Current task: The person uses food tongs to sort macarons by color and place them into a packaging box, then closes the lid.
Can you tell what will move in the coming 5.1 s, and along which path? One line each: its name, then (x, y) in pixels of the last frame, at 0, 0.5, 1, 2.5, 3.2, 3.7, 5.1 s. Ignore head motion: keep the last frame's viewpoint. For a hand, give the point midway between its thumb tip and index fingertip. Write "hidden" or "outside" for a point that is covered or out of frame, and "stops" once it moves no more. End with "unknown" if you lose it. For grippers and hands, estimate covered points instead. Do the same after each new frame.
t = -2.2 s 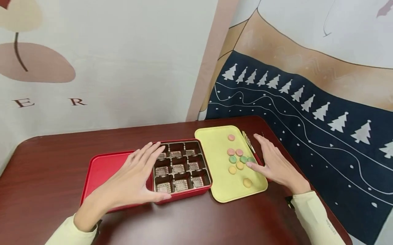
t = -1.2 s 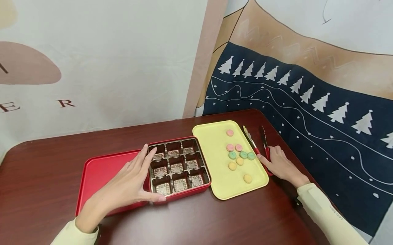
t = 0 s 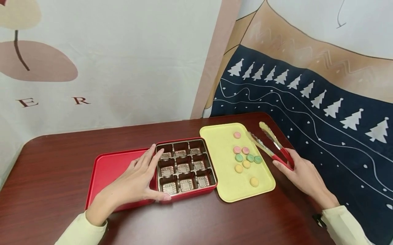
metal tongs with red handles: (274, 150) (270, 158) (267, 159) (259, 157) (237, 160) (221, 178) (218, 188)
pink macaron: (246, 150) (246, 150) (246, 150) (249, 149) (234, 145) (214, 162) (203, 181)
right hand: (275, 157) (272, 162) (271, 164) (268, 165) (257, 165) (241, 182) (234, 195)

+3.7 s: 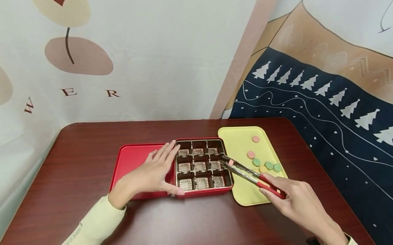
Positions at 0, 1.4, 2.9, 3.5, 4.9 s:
metal tongs with red handles: (253, 176) (244, 189) (277, 192) (276, 193) (274, 190)
pink macaron: (231, 163) (218, 181) stops
right hand: (257, 185) (249, 198) (281, 201) (278, 202) (274, 199)

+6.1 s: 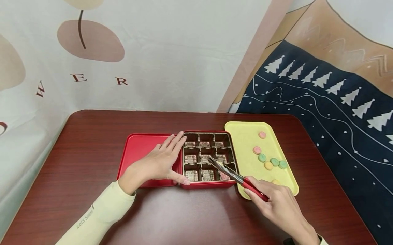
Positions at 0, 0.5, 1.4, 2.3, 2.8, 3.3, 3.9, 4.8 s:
metal tongs with red handles: (238, 178) (234, 180) (234, 182) (265, 173) (278, 173) (278, 174) (279, 179) (282, 188)
yellow macaron: (219, 164) (215, 167) (208, 176) stops
right hand: (240, 187) (236, 189) (238, 191) (270, 184) (282, 182) (282, 183) (282, 187) (285, 197)

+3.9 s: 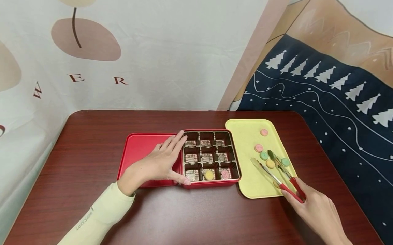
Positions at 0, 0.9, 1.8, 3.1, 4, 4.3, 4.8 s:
metal tongs with red handles: (281, 178) (284, 187) (288, 185) (233, 162) (227, 165) stops
yellow macaron: (270, 164) (265, 166) (272, 167) (215, 148) (211, 152) (211, 152) (207, 158)
right hand: (285, 186) (288, 196) (289, 194) (235, 171) (230, 173) (230, 173) (233, 175)

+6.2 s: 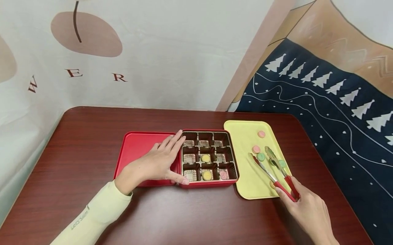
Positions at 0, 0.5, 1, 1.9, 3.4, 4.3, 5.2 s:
metal tongs with red handles: (276, 175) (275, 178) (275, 178) (275, 178) (214, 164) (212, 167) (271, 157)
green macaron: (261, 157) (261, 157) (259, 157) (260, 160) (197, 152) (188, 159) (188, 159)
right hand: (279, 184) (277, 186) (276, 188) (275, 187) (218, 172) (217, 174) (274, 168)

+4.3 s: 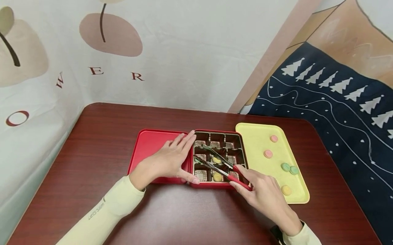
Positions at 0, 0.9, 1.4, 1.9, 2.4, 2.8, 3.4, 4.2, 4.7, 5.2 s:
metal tongs with red handles: (223, 168) (283, 163) (288, 170) (286, 171) (285, 173) (285, 174) (285, 173) (261, 169) (255, 170) (253, 171)
pink macaron: (268, 154) (268, 154) (268, 154) (268, 154) (267, 154) (269, 156) (269, 153) (243, 151) (238, 152) (232, 160)
right hand: (228, 175) (285, 173) (290, 180) (286, 182) (283, 183) (284, 183) (286, 182) (263, 180) (256, 179) (256, 181)

